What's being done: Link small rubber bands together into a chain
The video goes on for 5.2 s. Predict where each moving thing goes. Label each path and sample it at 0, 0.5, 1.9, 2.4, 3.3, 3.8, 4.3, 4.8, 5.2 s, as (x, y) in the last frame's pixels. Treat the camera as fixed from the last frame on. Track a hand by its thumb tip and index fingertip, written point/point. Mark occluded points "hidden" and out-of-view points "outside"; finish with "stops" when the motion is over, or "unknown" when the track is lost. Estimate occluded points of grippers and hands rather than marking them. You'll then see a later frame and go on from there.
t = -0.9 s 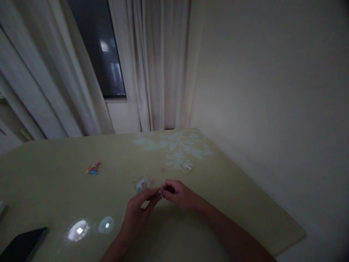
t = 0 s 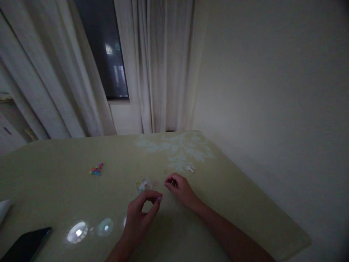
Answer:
small clear plastic box: (145, 186) (145, 186) (145, 186) (145, 186) hidden hidden (144, 187) (154, 195) (155, 194)
pink rubber band: (160, 199) (173, 210) (152, 191) (150, 190) (145, 183) (145, 184) hidden hidden hidden
orange rubber band: (166, 172) hidden (154, 180) hidden hidden hidden hidden hidden hidden
bunch of colorful rubber bands: (144, 186) (144, 186) hidden hidden hidden hidden (143, 187) (154, 196) (155, 195)
left hand: (157, 199)/(159, 197) (169, 209)/(176, 209) (150, 190)/(152, 190) (148, 189)/(151, 188) (146, 184)/(146, 182) (147, 185)/(146, 182) (142, 186)/(134, 173) (154, 202)/(153, 185) (152, 201)/(151, 184)
right hand: (165, 184)/(165, 183) (163, 173)/(163, 175) (154, 181)/(157, 183) (150, 187)/(150, 189) (148, 185)/(148, 183) (146, 186)/(146, 184) (154, 171)/(156, 171) (155, 187)/(156, 187) (168, 171)/(168, 172)

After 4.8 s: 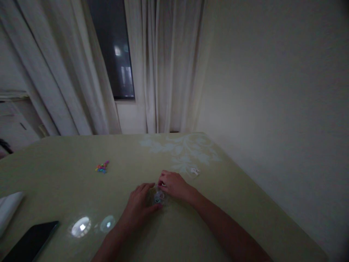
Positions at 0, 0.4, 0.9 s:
right hand: (159, 187)/(159, 188) (172, 173)/(172, 173) (190, 176)/(191, 165)

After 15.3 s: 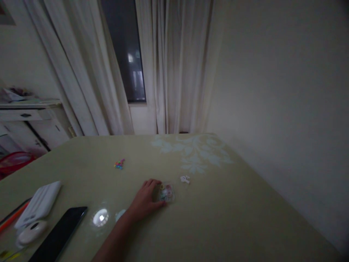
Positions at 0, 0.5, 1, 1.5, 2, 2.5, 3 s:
small clear plastic box: (166, 193) (166, 191) (161, 187) (161, 181) (149, 180) (179, 207) (180, 207)
bunch of colorful rubber bands: (166, 194) (166, 190) (162, 186) (162, 185) (160, 183) stops
left hand: (163, 201)/(162, 184) (163, 200)/(162, 181) (161, 192)/(160, 176) (153, 188)/(162, 177) (152, 180)/(147, 167) (176, 217)/(177, 192) (159, 186)/(160, 177)

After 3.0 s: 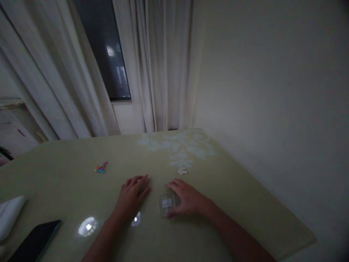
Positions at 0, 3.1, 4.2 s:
small clear plastic box: (168, 204) (152, 220) (152, 220)
left hand: (147, 186)/(147, 177) (138, 195)/(140, 182) (152, 187)/(154, 186)

